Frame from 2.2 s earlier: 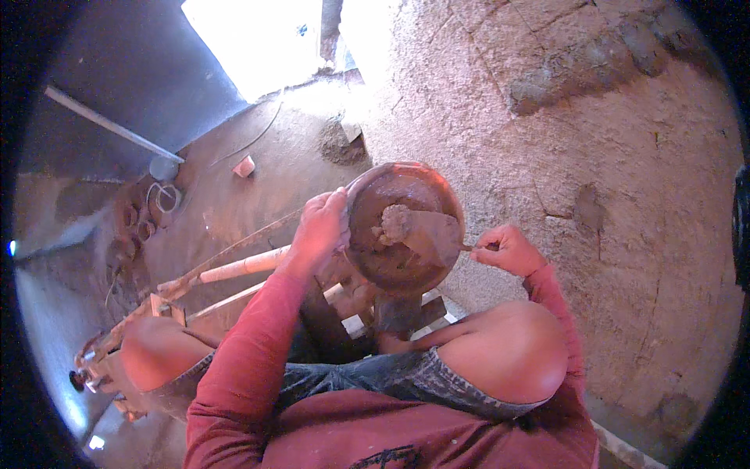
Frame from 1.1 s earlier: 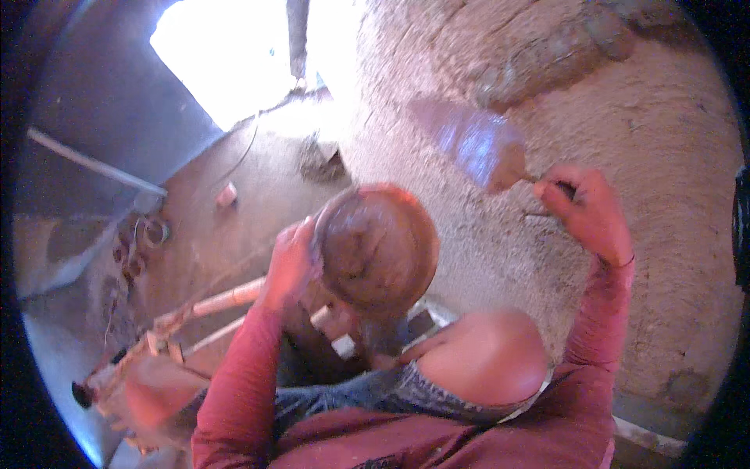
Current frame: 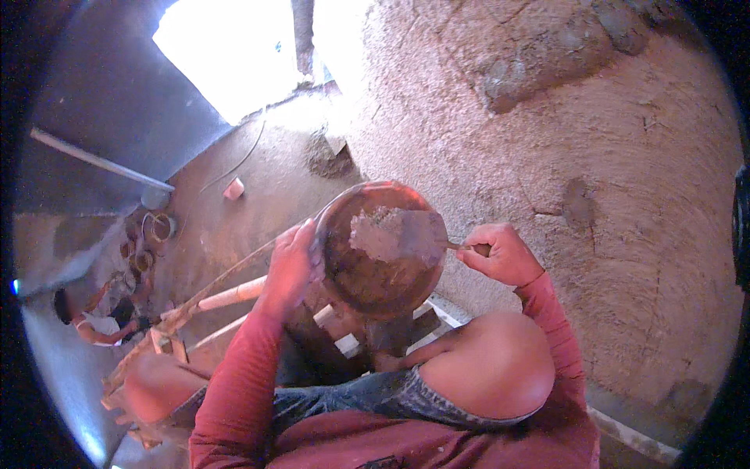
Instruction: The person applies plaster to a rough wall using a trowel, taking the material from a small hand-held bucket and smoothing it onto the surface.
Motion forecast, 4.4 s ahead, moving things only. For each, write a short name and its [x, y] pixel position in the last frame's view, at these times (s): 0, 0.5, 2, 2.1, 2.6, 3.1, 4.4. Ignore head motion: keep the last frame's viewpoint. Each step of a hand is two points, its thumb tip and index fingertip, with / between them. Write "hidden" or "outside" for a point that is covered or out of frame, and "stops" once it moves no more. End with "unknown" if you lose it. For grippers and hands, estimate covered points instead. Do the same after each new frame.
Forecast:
small round plaster bucket: [381, 250] [374, 250] [331, 261] [325, 266] [277, 299] stops
pointed metal trowel with wooden handle: [412, 236] [404, 174] [400, 167] [396, 172] [313, 193] [326, 242] [313, 316]
left hand: [311, 219]/[315, 240] [299, 233]/[298, 256] [269, 240]/[279, 250] [256, 241]/[272, 250] [207, 307]/[211, 304] [213, 297]/[228, 305] [208, 296]/[222, 303]
right hand: [462, 256]/[471, 253] [452, 202]/[455, 206] [411, 226]/[413, 235] [406, 231]/[406, 240] [332, 238]/[328, 248] [377, 243]/[393, 242] [360, 296]/[374, 288]

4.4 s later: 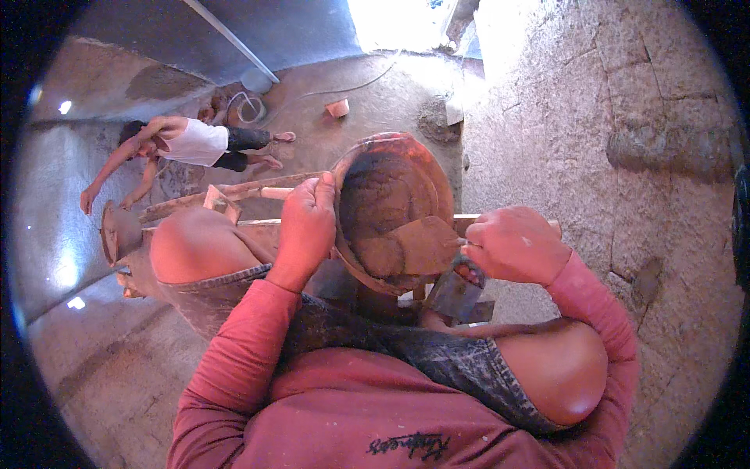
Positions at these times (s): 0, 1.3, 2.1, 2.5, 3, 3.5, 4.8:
pointed metal trowel with wooden handle: [420, 246] [637, 167] [440, 227] [428, 235] [542, 164] [531, 173] [480, 180]
left hand: [327, 173]/[331, 189] [328, 175]/[333, 189] [342, 174]/[341, 195] [343, 179]/[338, 184] [326, 174]/[333, 182] stops
right hand: [477, 250]/[490, 250] [637, 200]/[632, 200] [484, 227]/[496, 230] [480, 253]/[490, 251] [553, 203]/[551, 207] [575, 216]/[583, 221] [516, 216]/[522, 215]

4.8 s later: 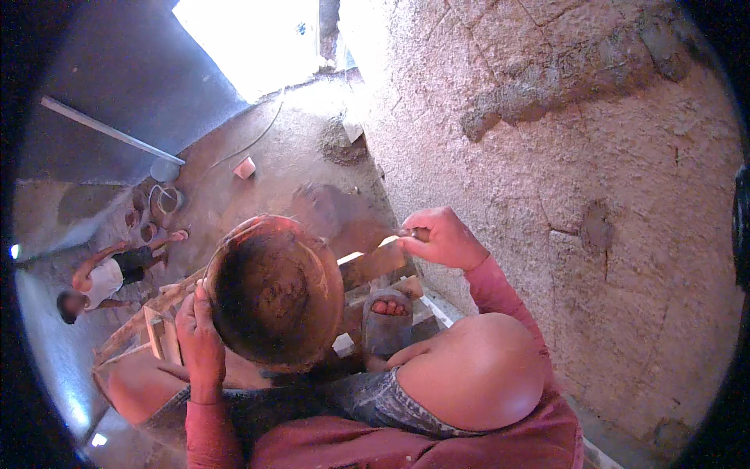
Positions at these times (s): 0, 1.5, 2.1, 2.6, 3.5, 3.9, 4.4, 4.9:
pointed metal trowel with wooden handle: [349, 219] [323, 316] [350, 225] [350, 196] [353, 253] [314, 284] [324, 308] [389, 172]
left hand: [198, 287]/[213, 290] [205, 287]/[217, 297] [195, 289]/[209, 294] [192, 308]/[205, 309] [207, 288]/[216, 291] [213, 289]/[226, 297] [211, 283]/[220, 289] [199, 299]/[211, 305]
right hand: [402, 239]/[411, 234] [364, 299]/[376, 295] [400, 245]/[411, 243] [387, 217]/[393, 218] [410, 250]/[419, 249] [359, 279]/[369, 277] [377, 308]/[391, 300] [424, 204]/[432, 201]

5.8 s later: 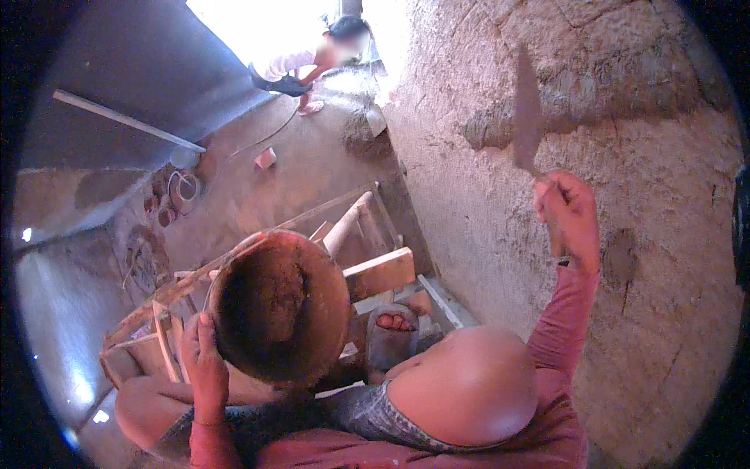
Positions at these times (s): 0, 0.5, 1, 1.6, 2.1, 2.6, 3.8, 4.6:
pointed metal trowel with wooden handle: [527, 120] [324, 240] [319, 322] [387, 198] [396, 184] [431, 182] [478, 194] [323, 311]
left hand: [201, 316]/[217, 329] [217, 298]/[228, 302] [211, 290]/[224, 297] [197, 299]/[210, 301] [193, 306]/[209, 305] [196, 303]/[209, 304] [213, 294]/[224, 300] [218, 294]/[231, 303]
right hand: [537, 188]/[535, 197] [381, 255]/[384, 252] [363, 316]/[375, 309] [433, 232]/[443, 229] [428, 214]/[435, 215] [458, 215]/[466, 218] [516, 261]/[519, 260] [376, 308]/[382, 306]

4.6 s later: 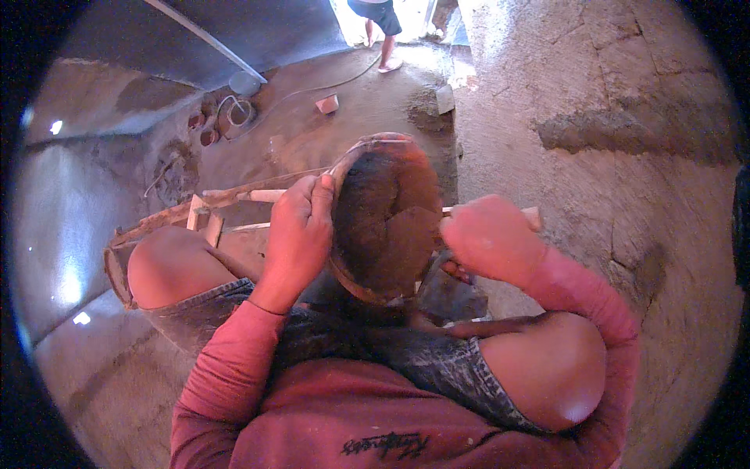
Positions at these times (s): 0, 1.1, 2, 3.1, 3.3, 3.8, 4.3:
small round plaster bucket: [384, 218] [386, 219] [385, 220] [352, 228] [345, 233] [346, 234] [373, 214]
pointed metal trowel with wooden handle: [411, 232] [423, 221] [410, 243] [484, 143] [440, 151] [576, 136] [442, 199]
left hand: [328, 176]/[328, 195] [328, 180]/[326, 186] [327, 181]/[328, 188] [265, 218]/[277, 233] [258, 225]/[275, 236] [260, 229]/[273, 246] [298, 192]/[301, 198]
right hand: [467, 240]/[471, 240] [477, 224]/[484, 220] [459, 254]/[471, 252] [500, 171]/[502, 173] [463, 175]/[465, 177] [582, 177]/[579, 179] [507, 227]/[508, 218]

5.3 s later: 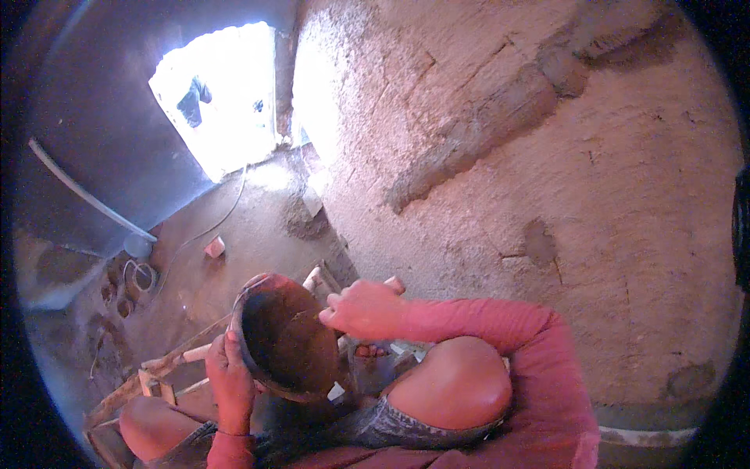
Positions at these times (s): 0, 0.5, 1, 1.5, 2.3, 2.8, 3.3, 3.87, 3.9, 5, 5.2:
small round plaster bucket: [285, 337] [288, 341] [289, 339] [284, 342] [279, 345] [272, 352] [259, 354] [275, 355] [276, 354] [290, 339] [280, 337]
pointed metal trowel with wooden handle: [302, 328] [308, 283] [299, 313] [308, 329] [308, 321] [323, 357] [309, 336] [334, 306] [337, 302] [479, 173] [462, 149]
left hand: [228, 334]/[240, 342] [227, 338]/[237, 347] [230, 334]/[236, 339] [224, 335]/[232, 338] [239, 332]/[247, 334] [229, 335]/[237, 336] [222, 338]/[235, 334] [247, 317]/[255, 315] [246, 317]/[255, 314] [235, 321]/[240, 345] [224, 321]/[235, 339]
right hand: [347, 320]/[341, 312] [349, 294]/[350, 286] [339, 303]/[341, 295] [348, 322]/[349, 314] [353, 306]/[355, 302] [361, 340]/[369, 330] [352, 324]/[363, 315] [384, 298]/[396, 290] [387, 294]/[398, 286] [564, 233]/[569, 229] [539, 204]/[537, 212]

